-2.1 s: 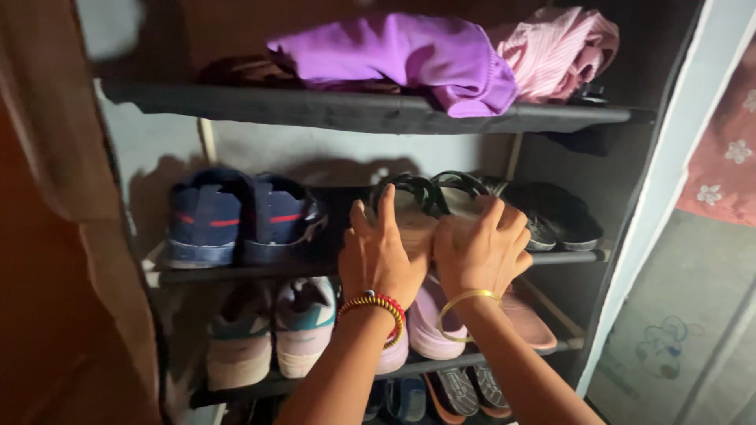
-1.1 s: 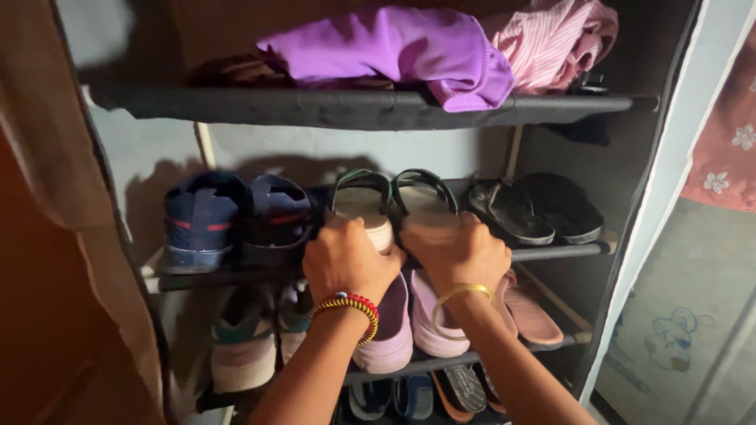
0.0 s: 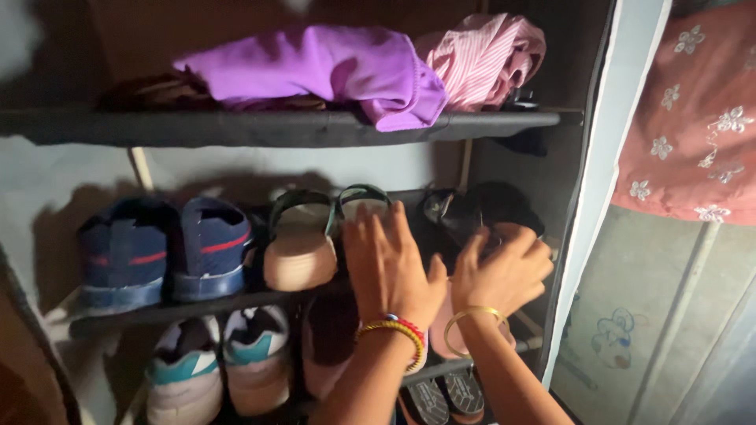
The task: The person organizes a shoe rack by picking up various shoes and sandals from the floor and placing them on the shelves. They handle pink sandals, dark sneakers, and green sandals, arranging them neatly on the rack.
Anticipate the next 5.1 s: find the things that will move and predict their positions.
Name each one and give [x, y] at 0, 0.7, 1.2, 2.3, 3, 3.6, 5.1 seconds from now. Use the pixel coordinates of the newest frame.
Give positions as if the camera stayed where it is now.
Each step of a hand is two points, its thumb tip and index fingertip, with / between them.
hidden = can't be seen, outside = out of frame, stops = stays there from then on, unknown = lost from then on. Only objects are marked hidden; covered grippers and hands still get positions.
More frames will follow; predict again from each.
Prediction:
black flip-flop: [455, 218] [457, 214] [442, 212] [435, 220] [443, 231] stops
black flip-flop: [508, 215] [508, 215] [492, 209] [489, 227] stops
white, teal and pink sneaker: [184, 372] [184, 372] [184, 372] [184, 372] [184, 372] [184, 372] [175, 354]
white, teal and pink sneaker: [257, 360] [257, 360] [257, 360] [257, 360] [257, 360] [257, 360] [246, 340]
left hand: [436, 255]/[394, 201] [488, 240]/[453, 234] [450, 226]/[440, 238] [472, 254]/[456, 257] [397, 309]/[389, 303] [296, 353]/[278, 338] [200, 369]/[161, 349]
right hand: [479, 229]/[507, 228] [511, 235]/[542, 226] [507, 226]/[515, 225] [492, 242]/[524, 242] [414, 308]/[431, 294] [360, 367]/[370, 336] [232, 368]/[287, 303]

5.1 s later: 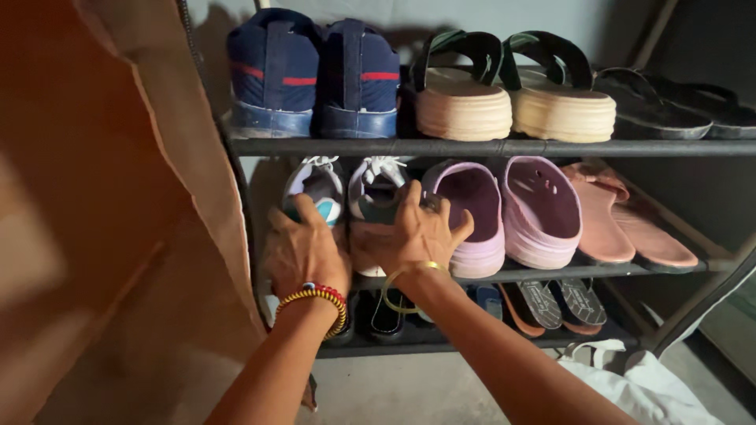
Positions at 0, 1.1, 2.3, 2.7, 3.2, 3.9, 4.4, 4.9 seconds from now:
lilac clog: [470, 215] [470, 215] [458, 214] [457, 224] stops
left hand: [334, 232]/[300, 206] [478, 255]/[475, 190] [482, 250]/[479, 243] [554, 253]/[539, 211] [604, 266]/[597, 242] [594, 240]/[595, 240] [597, 258]/[600, 274] [594, 284]/[592, 253]
right hand: [360, 238]/[416, 183] [493, 226]/[530, 196] [505, 253]/[543, 237] [559, 253]/[601, 232] [654, 250]/[694, 263] [669, 260]/[687, 263] [673, 251]/[685, 255] [650, 258]/[701, 262]

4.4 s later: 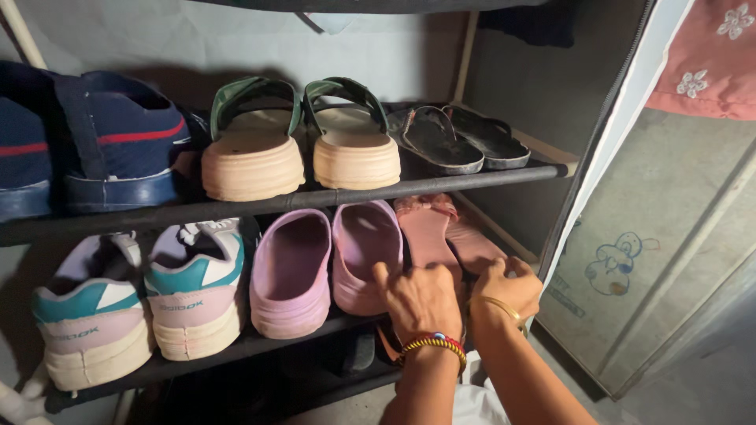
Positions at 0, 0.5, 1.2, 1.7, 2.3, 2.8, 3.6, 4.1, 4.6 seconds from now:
black white-stitched shoe: [146, 415] [146, 415] [146, 415] [146, 415] [151, 402] [171, 387] [172, 399] stops
black white-stitched shoe: [219, 385] [219, 385] [219, 385] [219, 385] [239, 378] [242, 372] [242, 379] stops
left hand: [432, 281]/[437, 296] [428, 309]/[425, 278] [302, 391]/[294, 352] [236, 417]/[200, 371] [210, 400]/[193, 366] [183, 383]/[172, 384] [250, 407]/[236, 352] [325, 358]/[283, 328] [337, 367]/[308, 372]
right hand: [498, 261]/[510, 262] [475, 273]/[515, 269] [349, 403]/[357, 396] [272, 404]/[288, 374] [247, 410]/[264, 372] [236, 402]/[260, 357] [292, 382]/[300, 359] [335, 370]/[365, 331] [347, 371]/[350, 336]

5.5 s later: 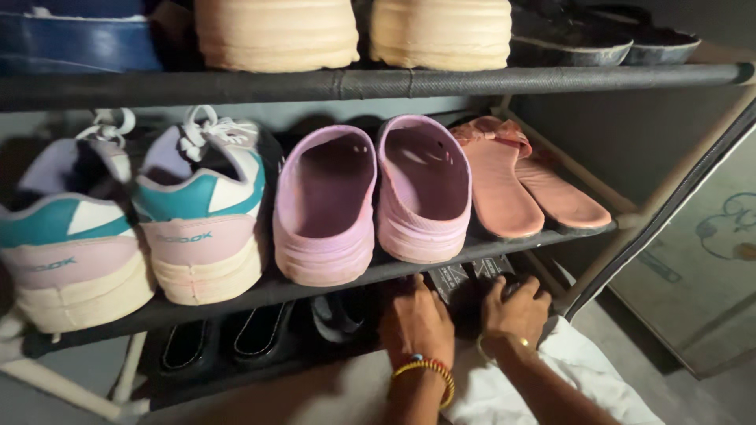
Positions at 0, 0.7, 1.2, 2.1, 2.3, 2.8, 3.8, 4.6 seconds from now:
black patterned orange-soled sandal: [494, 273] [492, 270] [496, 262] [518, 271] [515, 275] [514, 275] [569, 372] [569, 372]
left hand: [431, 294]/[420, 284] [456, 289]/[444, 298] [453, 282]/[433, 287] [458, 287]/[453, 303] [465, 292]/[439, 293] [455, 303]/[449, 275] [449, 315]/[433, 293] [352, 163]/[296, 94]
right hand: [496, 278]/[527, 283] [487, 280]/[518, 289] [508, 300]/[489, 270] [512, 271]/[520, 291] [509, 282]/[547, 277] [505, 313]/[497, 276] [488, 296]/[509, 269] [419, 188]/[465, 96]

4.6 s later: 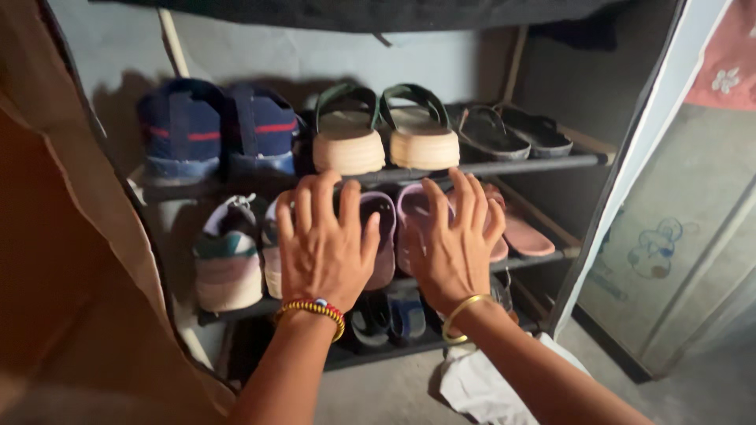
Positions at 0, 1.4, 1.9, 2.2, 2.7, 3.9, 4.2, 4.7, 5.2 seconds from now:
left hand: [377, 217]/[351, 186] [364, 254]/[294, 154] [364, 260]/[291, 159] [368, 259]/[291, 160] [376, 247]/[293, 161] [360, 321]/[295, 275] [360, 332]/[299, 286] [359, 347]/[299, 303] [355, 349]/[297, 299]
right hand: [412, 229]/[431, 184] [376, 232]/[434, 137] [385, 236]/[439, 140] [390, 237]/[462, 148] [390, 244]/[460, 154] [431, 310]/[465, 255] [436, 327]/[463, 272] unknown

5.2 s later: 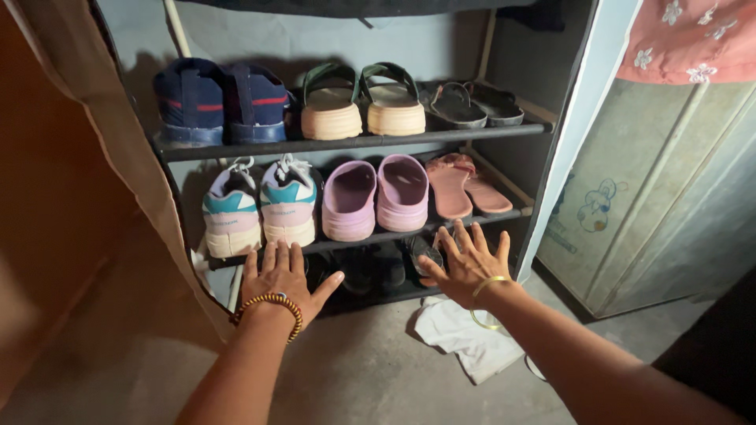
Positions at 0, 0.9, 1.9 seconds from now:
left hand: [340, 275]/[292, 239] [336, 262]/[288, 221] [335, 267]/[289, 228]

